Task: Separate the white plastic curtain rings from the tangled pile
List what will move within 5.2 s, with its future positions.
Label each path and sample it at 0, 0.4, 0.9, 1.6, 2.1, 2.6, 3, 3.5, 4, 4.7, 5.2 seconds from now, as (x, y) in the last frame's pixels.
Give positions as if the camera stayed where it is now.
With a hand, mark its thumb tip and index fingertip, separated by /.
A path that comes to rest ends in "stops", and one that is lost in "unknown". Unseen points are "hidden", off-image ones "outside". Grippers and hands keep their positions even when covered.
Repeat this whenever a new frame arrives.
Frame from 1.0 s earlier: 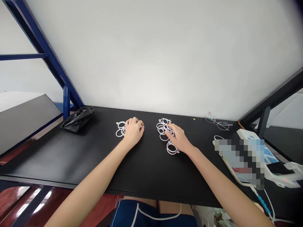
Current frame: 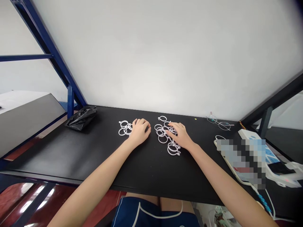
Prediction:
white plastic curtain ring: (163, 119) (163, 119) (162, 118) (165, 131) (163, 131) (165, 133) (165, 132) (166, 132) (166, 132) (167, 134) (165, 135)
left hand: (149, 128)/(150, 128) (156, 137)/(159, 135) (159, 138)/(162, 136) (165, 141)/(164, 136) (165, 139)/(163, 135) (165, 140)/(163, 139) (164, 139)/(163, 137) (166, 140)/(170, 129) (166, 140)/(169, 131) (166, 141)/(171, 133) (166, 143)/(170, 136)
right hand: (167, 131)/(167, 127) (167, 123)/(163, 122) (165, 119)/(165, 122) (170, 134)/(169, 135) (167, 139)/(164, 136) (165, 143)/(164, 138) (167, 140)/(167, 135) (169, 138)/(165, 136) (169, 138)/(166, 136) (168, 139)/(166, 138) (168, 139)/(166, 142)

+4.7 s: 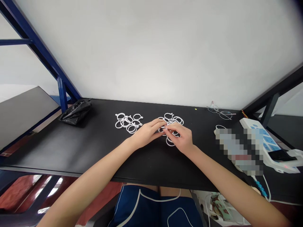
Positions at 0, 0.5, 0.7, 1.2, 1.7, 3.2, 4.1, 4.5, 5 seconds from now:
white plastic curtain ring: (163, 125) (161, 126) (162, 126) (160, 123) (146, 122) hidden hidden hidden hidden
left hand: (164, 133)/(169, 124) (164, 135)/(168, 127) (164, 134)/(167, 127) (162, 128)/(157, 123) (149, 124)/(145, 122) (163, 133)/(165, 121) (163, 130)/(156, 132) (160, 127)/(155, 130) (161, 128)/(156, 131)
right hand: (166, 130)/(164, 129) (166, 131)/(165, 133) (166, 131)/(164, 133) (166, 128)/(166, 120) (163, 129)/(162, 129) (165, 130)/(162, 134) (166, 129)/(165, 130) (165, 129)/(164, 130) (166, 127)/(165, 126)

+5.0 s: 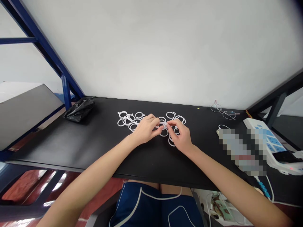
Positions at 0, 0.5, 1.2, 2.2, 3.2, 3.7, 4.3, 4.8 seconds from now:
white plastic curtain ring: (162, 125) (162, 125) (160, 126) (162, 128) (163, 125) (158, 124) (153, 124) hidden
left hand: (163, 126)/(157, 129) (165, 129)/(164, 122) (164, 129)/(161, 126) (164, 128)/(162, 134) (163, 126)/(162, 131) (162, 128)/(161, 123) (155, 126)/(153, 124) (150, 124)/(151, 124)
right hand: (168, 126)/(167, 125) (169, 127)/(165, 126) (166, 128)/(165, 131) (166, 128)/(166, 134) (169, 126)/(167, 130) (164, 130)/(163, 130) stops

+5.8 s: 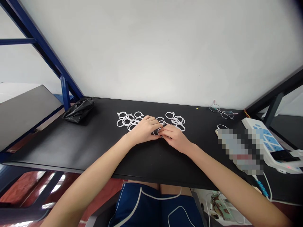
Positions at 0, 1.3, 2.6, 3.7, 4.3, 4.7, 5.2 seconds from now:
white plastic curtain ring: (159, 130) (159, 127) (159, 133) (159, 133) (159, 133) (149, 121) (146, 122)
left hand: (161, 134)/(162, 130) (162, 130)/(162, 124) (157, 131)/(154, 134) (156, 131)/(155, 134) (156, 130)/(154, 135) (152, 118)/(149, 122) (150, 121)/(144, 120)
right hand: (162, 133)/(157, 137) (165, 129)/(162, 129) (161, 134)/(162, 139) (161, 134)/(162, 140) (161, 134)/(162, 140) (167, 127)/(167, 131) (162, 130)/(160, 128)

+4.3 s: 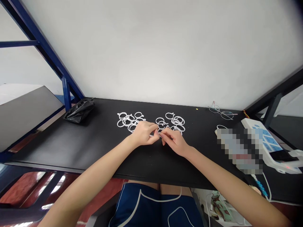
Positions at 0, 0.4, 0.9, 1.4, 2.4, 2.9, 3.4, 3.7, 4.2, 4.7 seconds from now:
white plastic curtain ring: (159, 133) (149, 121) (146, 122) (145, 122) hidden hidden hidden hidden hidden hidden
white plastic curtain ring: (160, 120) (160, 120) (160, 120) (160, 120) (157, 119) (154, 116) (160, 122) (161, 124) (159, 126) (158, 128)
left hand: (156, 131)/(154, 135) (152, 118)/(149, 122) (150, 122)/(144, 120) (149, 122)/(145, 122) (159, 131)/(159, 128) (157, 125)/(156, 126) (161, 128)/(159, 131) (163, 130)/(160, 131) (164, 129)/(159, 131) (163, 131)/(157, 130)
right hand: (161, 134)/(162, 140) (167, 127)/(167, 131) (162, 130)/(160, 129) (160, 135)/(158, 127) (163, 130)/(163, 125) (163, 129)/(163, 124) (164, 127)/(164, 126) (165, 127)/(163, 127) (164, 131)/(161, 132) (163, 133)/(161, 133)

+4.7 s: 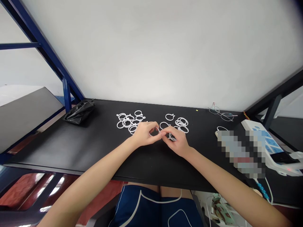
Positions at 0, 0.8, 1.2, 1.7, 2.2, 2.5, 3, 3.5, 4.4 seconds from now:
left hand: (164, 133)/(157, 132) (161, 130)/(155, 135) (161, 129)/(156, 135) (161, 130)/(156, 135) (161, 130)/(156, 135) (161, 130)/(156, 136) (162, 132)/(155, 133) (160, 130)/(152, 130) (157, 132)/(152, 129)
right hand: (163, 135)/(161, 134) (161, 136)/(161, 139) (161, 136)/(161, 140) (161, 136)/(161, 141) (161, 136)/(162, 141) (161, 136)/(162, 141) (161, 136)/(161, 138) (165, 139)/(162, 141) (164, 135)/(160, 139)

